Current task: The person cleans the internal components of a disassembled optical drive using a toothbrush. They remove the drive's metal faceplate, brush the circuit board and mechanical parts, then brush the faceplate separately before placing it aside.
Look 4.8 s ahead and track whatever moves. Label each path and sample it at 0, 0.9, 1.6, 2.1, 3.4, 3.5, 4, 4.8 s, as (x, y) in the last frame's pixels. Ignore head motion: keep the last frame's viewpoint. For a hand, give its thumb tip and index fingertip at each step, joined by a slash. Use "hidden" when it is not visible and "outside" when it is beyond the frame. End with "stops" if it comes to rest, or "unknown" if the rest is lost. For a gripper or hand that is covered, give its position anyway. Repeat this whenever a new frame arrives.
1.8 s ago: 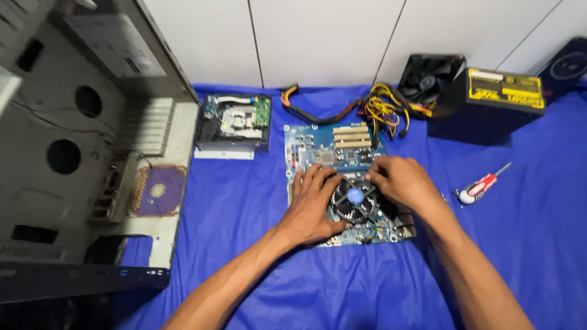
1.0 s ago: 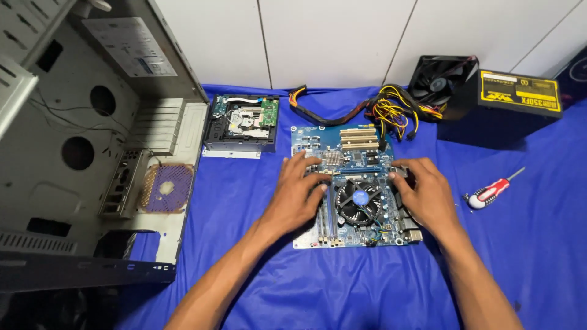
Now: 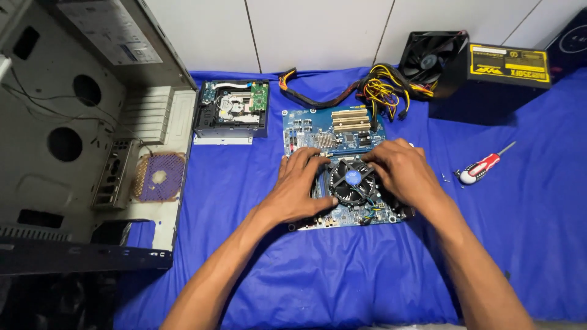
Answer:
blue motherboard with CPU fan: (343, 167) (341, 167) (334, 165) (332, 164) (338, 167) (339, 168) (343, 171) outside
left hand: (334, 202)/(329, 161) (312, 207)/(305, 151) (318, 227)/(320, 218) (326, 225)/(321, 219) (300, 161)/(288, 159) (302, 163)/(288, 160) (295, 161)/(298, 150) (231, 12)/(236, 5)
right hand: (371, 165)/(366, 161) (414, 192)/(419, 173) (433, 179)/(435, 165) (409, 181)/(407, 176) (383, 197)/(407, 193) (387, 193)/(408, 192) (407, 203)/(425, 196) (367, 96)/(380, 82)

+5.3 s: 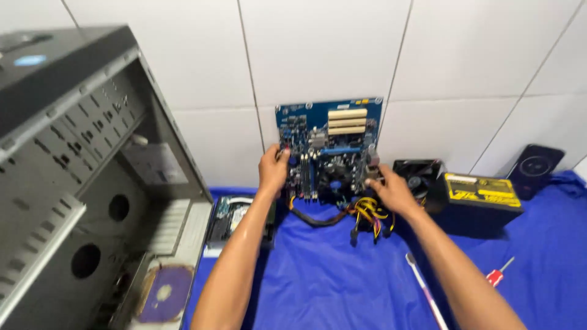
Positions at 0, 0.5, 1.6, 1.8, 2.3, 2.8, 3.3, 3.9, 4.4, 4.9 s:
blue motherboard with CPU fan: (328, 151) (325, 155) (322, 157) (322, 157) (322, 157) (337, 169) (320, 157) (333, 160) stops
opened optical drive: (235, 220) (235, 220) (259, 223) (256, 230) (282, 285) (286, 298) (321, 313) (350, 329) outside outside
white and pink toothbrush: (427, 293) (427, 293) (427, 293) (427, 293) (427, 293) (427, 293) (427, 293) (427, 293) (427, 293) (424, 323)
left hand: (287, 151)/(287, 149) (284, 159)/(279, 158) (233, 219)/(217, 213) (229, 232)/(219, 223) (248, 297)/(239, 281) (249, 307)/(244, 296) (282, 326)/(273, 314) outside/(301, 324) (300, 295)/(297, 277) (309, 305)/(306, 293)
right hand: (368, 181)/(373, 173) (368, 192)/(374, 186) (270, 241)/(281, 230) (286, 242)/(293, 231) (324, 267)/(324, 250) (316, 160)/(327, 142) (340, 186)/(336, 171) outside/(371, 316) (461, 301)/(463, 293) outside/(424, 317)

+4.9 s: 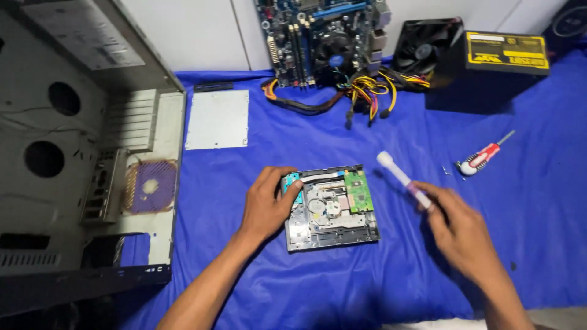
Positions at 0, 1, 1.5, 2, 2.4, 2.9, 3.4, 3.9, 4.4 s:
white and pink toothbrush: (415, 190) (394, 212) (394, 197) (383, 186) (366, 206) (378, 204) (372, 205) (376, 202) (378, 204)
left hand: (298, 183)/(295, 172) (305, 185)/(314, 167) (304, 186)/(313, 168) (303, 186)/(314, 168) (301, 183)/(312, 168) (322, 214)/(322, 209) (338, 219)/(338, 198) (343, 215)/(330, 191) (351, 218)/(338, 191)
right hand: (432, 209)/(415, 185) (418, 222)/(398, 214) (421, 208)/(395, 199) (411, 198)/(384, 188) (400, 224)/(371, 205) (390, 216)/(381, 200) (383, 215)/(373, 202) (386, 213)/(377, 198) (385, 214)/(377, 200)

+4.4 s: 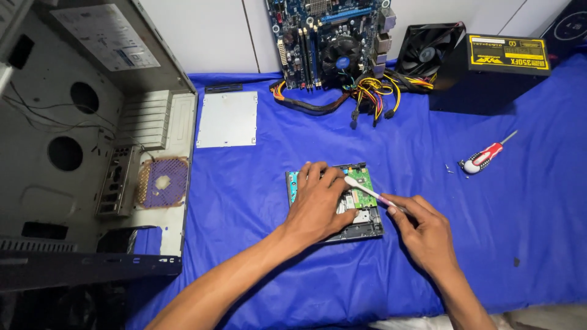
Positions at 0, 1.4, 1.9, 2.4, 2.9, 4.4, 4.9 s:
white and pink toothbrush: (383, 200) (422, 199) (385, 174) (331, 185) (336, 213) (394, 219) (395, 179)
left hand: (357, 214)/(345, 187) (319, 201)/(307, 163) (318, 206)/(300, 161) (282, 200)/(284, 165) (280, 198)/(287, 168) (285, 197)/(292, 170) (286, 197)/(292, 171)
right hand: (390, 210)/(382, 196) (439, 207)/(427, 196) (403, 181)/(387, 173) (363, 203)/(331, 183) (361, 213)/(336, 213) (418, 239)/(393, 222) (418, 194)/(395, 180)

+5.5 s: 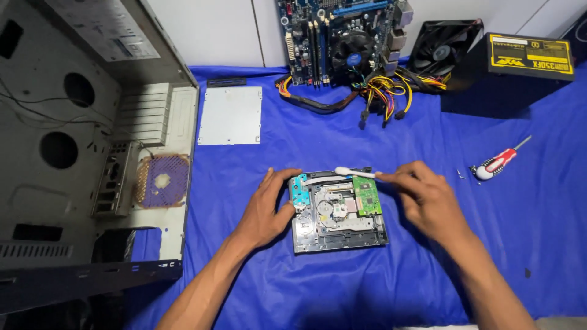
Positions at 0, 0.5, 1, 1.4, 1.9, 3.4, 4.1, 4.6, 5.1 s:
white and pink toothbrush: (378, 176) (355, 174) (308, 222) (305, 234) (315, 234) (416, 202) (402, 195) (413, 203) (417, 214)
right hand: (403, 188)/(379, 180) (380, 188)/(357, 180) (316, 258)/(308, 222) (310, 277)/(307, 234) (317, 278)/(314, 236) (444, 222)/(421, 202) (424, 202)/(404, 195) (439, 218)/(416, 204) (444, 228)/(420, 216)

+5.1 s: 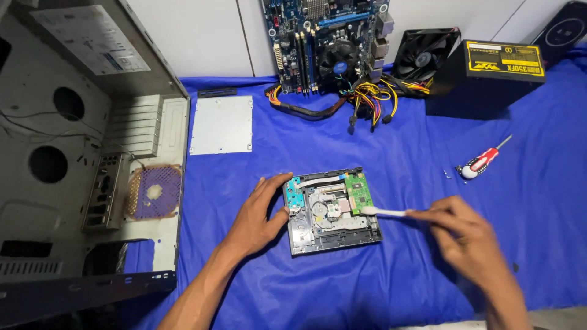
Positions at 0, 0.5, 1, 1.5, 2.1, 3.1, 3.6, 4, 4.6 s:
white and pink toothbrush: (406, 214) (396, 214) (396, 189) (397, 187) (375, 232) (376, 217) (405, 202) (359, 224) (371, 190)
right hand: (432, 226)/(409, 216) (422, 226)/(399, 215) (420, 200)/(397, 190) (419, 202)/(402, 187) (372, 271)/(378, 236) (384, 249)/(380, 220) (433, 221)/(408, 202) (379, 231)/(358, 221) (395, 209)/(375, 189)

